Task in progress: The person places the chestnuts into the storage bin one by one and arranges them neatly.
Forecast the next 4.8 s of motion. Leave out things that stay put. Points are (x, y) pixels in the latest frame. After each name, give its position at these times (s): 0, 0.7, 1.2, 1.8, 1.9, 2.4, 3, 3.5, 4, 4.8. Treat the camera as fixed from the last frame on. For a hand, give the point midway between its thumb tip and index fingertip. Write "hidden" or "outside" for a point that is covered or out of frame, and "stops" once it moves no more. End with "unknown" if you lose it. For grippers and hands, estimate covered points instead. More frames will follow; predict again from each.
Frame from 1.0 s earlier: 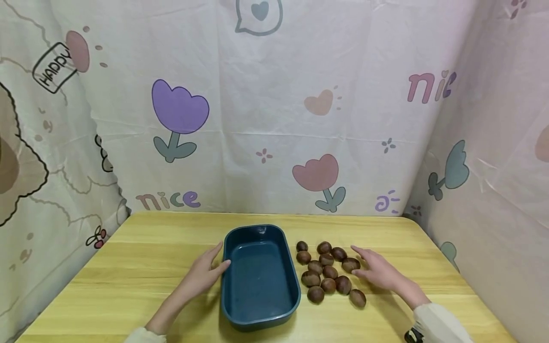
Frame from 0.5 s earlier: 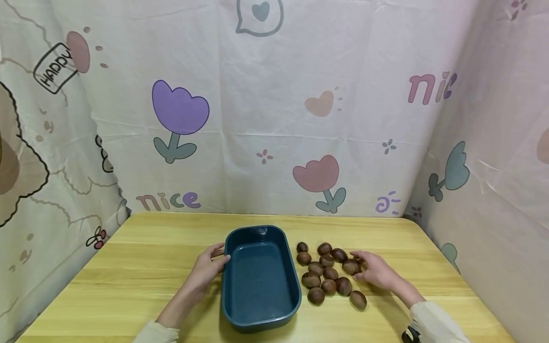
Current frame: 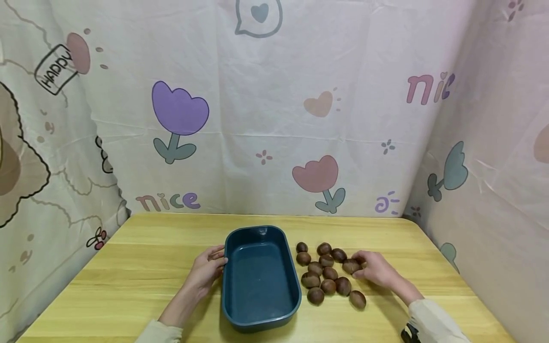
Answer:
oval brown chestnut: (351, 267) (343, 246) (315, 227) (285, 216) (280, 216) (251, 226) (242, 244) (240, 248) stops
right hand: (349, 271) (338, 250) (309, 231) (278, 223) (273, 223) (244, 231) (235, 245) (234, 250) (236, 253) (235, 248)

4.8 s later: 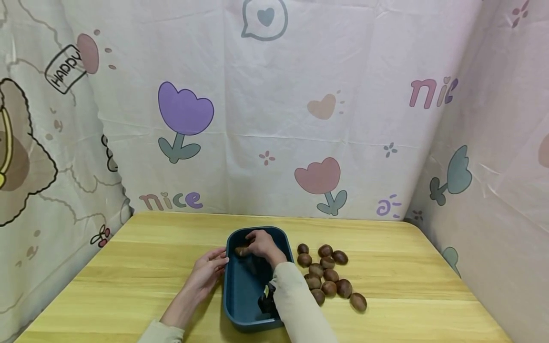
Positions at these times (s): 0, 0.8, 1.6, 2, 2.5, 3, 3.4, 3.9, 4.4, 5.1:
dark brown chestnut: (340, 257) (340, 257) (340, 257) (340, 257) (340, 257) (340, 256) (340, 256) (340, 252) (329, 238) (303, 226)
right hand: (236, 248) (262, 221) (305, 235) (325, 245) (337, 258) (335, 262) (335, 262) (335, 257) (323, 241) (295, 229)

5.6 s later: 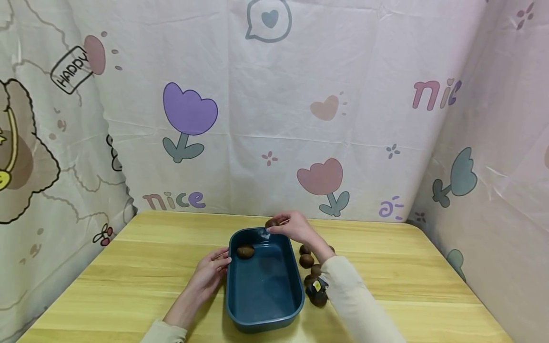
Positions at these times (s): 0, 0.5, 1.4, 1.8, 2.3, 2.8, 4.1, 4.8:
dark brown chestnut: (272, 225) (259, 226) (257, 243) (260, 244) (261, 246) (261, 248) stops
right hand: (263, 227) (250, 230) (247, 246) (251, 246) (252, 249) (252, 248) (295, 233) (321, 250)

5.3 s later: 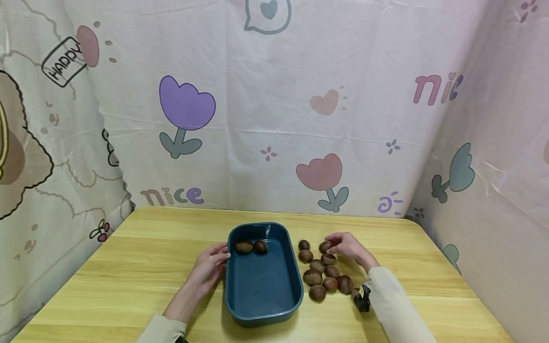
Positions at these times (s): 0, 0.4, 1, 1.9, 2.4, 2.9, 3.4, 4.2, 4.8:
reddish-brown chestnut: (326, 247) (326, 247) (326, 245) (299, 224) (274, 218) (267, 227) (265, 232) (265, 235) (271, 240)
right hand: (323, 249) (321, 251) (320, 249) (292, 229) (265, 223) (259, 233) (257, 239) (257, 240) (262, 224)

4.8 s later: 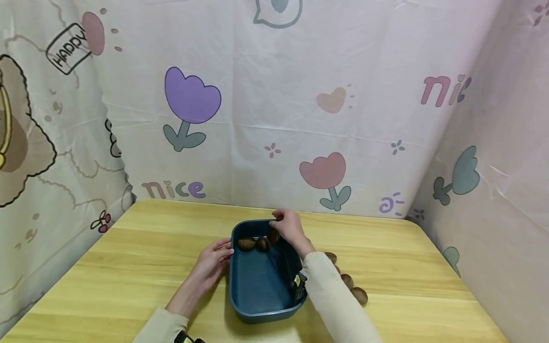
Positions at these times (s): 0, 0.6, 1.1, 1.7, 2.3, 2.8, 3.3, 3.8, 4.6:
small brown chestnut: (330, 257) (330, 257) (330, 257) (330, 257) (329, 257) (326, 251) (310, 235) (289, 222) (255, 228)
right hand: (265, 220) (278, 215) (302, 236) (320, 256) (324, 260) (321, 254) (304, 238) (282, 225) (246, 231)

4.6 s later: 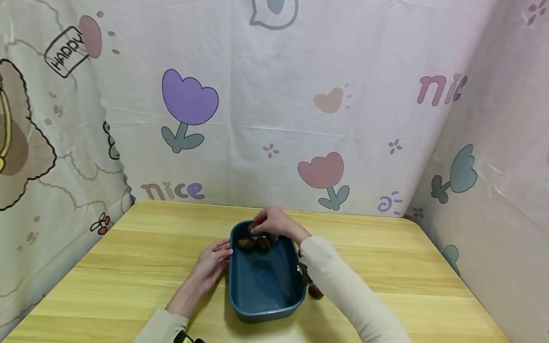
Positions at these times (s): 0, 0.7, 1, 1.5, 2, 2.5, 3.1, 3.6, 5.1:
small brown chestnut: (254, 228) (247, 241) (245, 248) (242, 254) stops
right hand: (245, 231) (240, 243) (237, 251) (233, 258) (235, 260) (235, 259) (237, 224) (274, 225) (338, 283)

